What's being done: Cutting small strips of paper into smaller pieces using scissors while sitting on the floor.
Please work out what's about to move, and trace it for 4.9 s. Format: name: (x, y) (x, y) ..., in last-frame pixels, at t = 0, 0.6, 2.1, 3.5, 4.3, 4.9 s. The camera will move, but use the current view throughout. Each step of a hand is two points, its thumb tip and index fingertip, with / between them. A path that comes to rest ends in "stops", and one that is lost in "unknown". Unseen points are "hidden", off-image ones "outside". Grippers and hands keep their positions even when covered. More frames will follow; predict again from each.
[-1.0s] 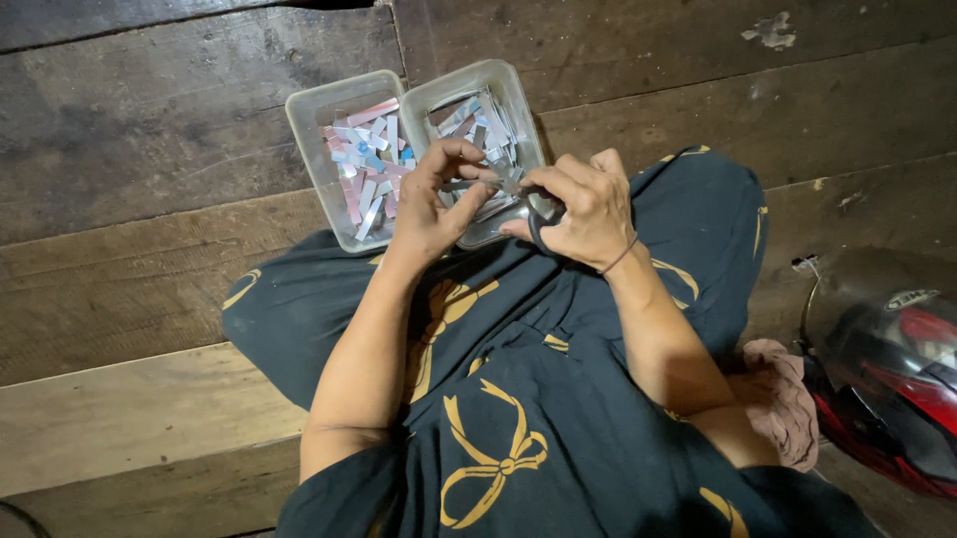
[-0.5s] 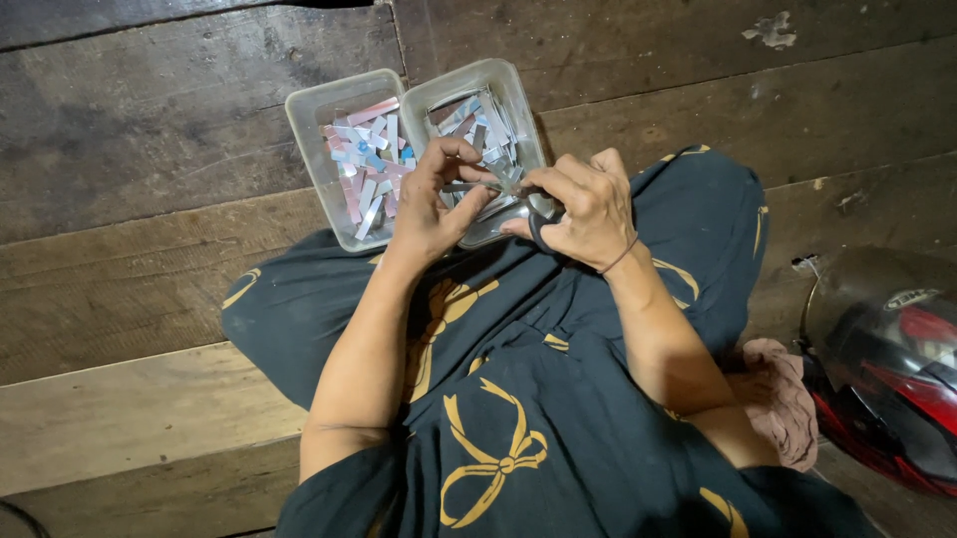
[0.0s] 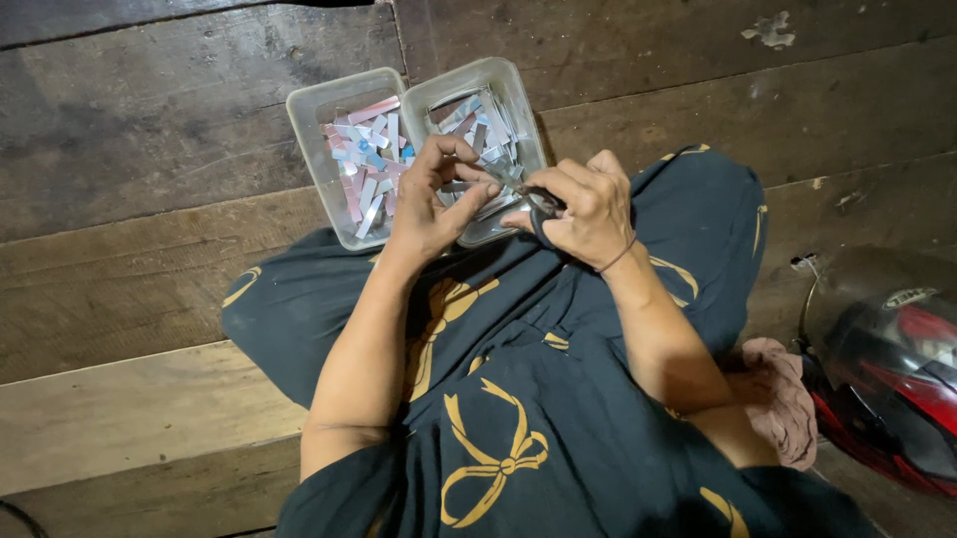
black-handled scissors: (532, 202) (566, 170) (536, 194) (549, 183) (535, 199) (539, 193)
small paper strip: hidden hidden (501, 174) (490, 164) (482, 178) (481, 167)
left hand: (498, 186)/(475, 158) (466, 153)/(472, 155) (514, 180)/(510, 164) (507, 177)/(500, 144) (500, 181)/(485, 147) (497, 177)/(475, 148)
right hand: (499, 220)/(528, 188) (524, 181)/(561, 151) (500, 215)/(530, 175) (511, 208)/(542, 172) (503, 222)/(532, 183) (507, 221)/(532, 187)

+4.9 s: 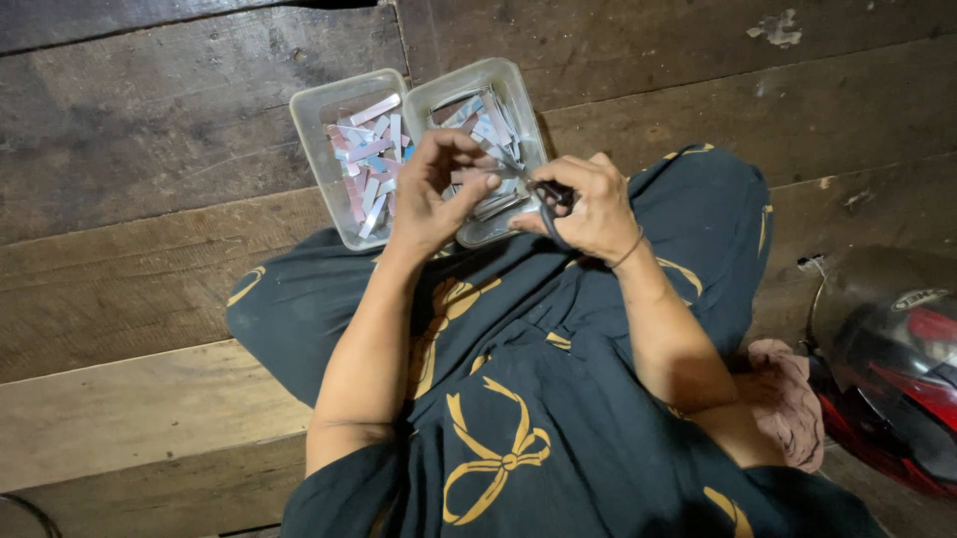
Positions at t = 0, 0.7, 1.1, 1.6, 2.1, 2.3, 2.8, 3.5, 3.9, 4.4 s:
black-handled scissors: (540, 193) (536, 190) (530, 197) (528, 195) (529, 192) (536, 185) (533, 199) (531, 200) (530, 197) (569, 170)
left hand: (497, 178)/(476, 149) (493, 171)/(484, 149) (501, 181)/(482, 147) (502, 181)/(480, 152) (502, 182)/(476, 155) (500, 180)/(474, 150) (497, 183)/(479, 151) (497, 185)/(480, 154) (497, 187)/(475, 154) (461, 162)/(469, 157)
right hand: (508, 221)/(533, 187) (502, 219)/(528, 182) (497, 217)/(528, 178) (498, 216)/(526, 177) (495, 214)/(523, 182) (502, 214)/(531, 176) (495, 222)/(525, 179) (497, 226)/(527, 185) (499, 222)/(528, 189) (527, 181)/(565, 150)

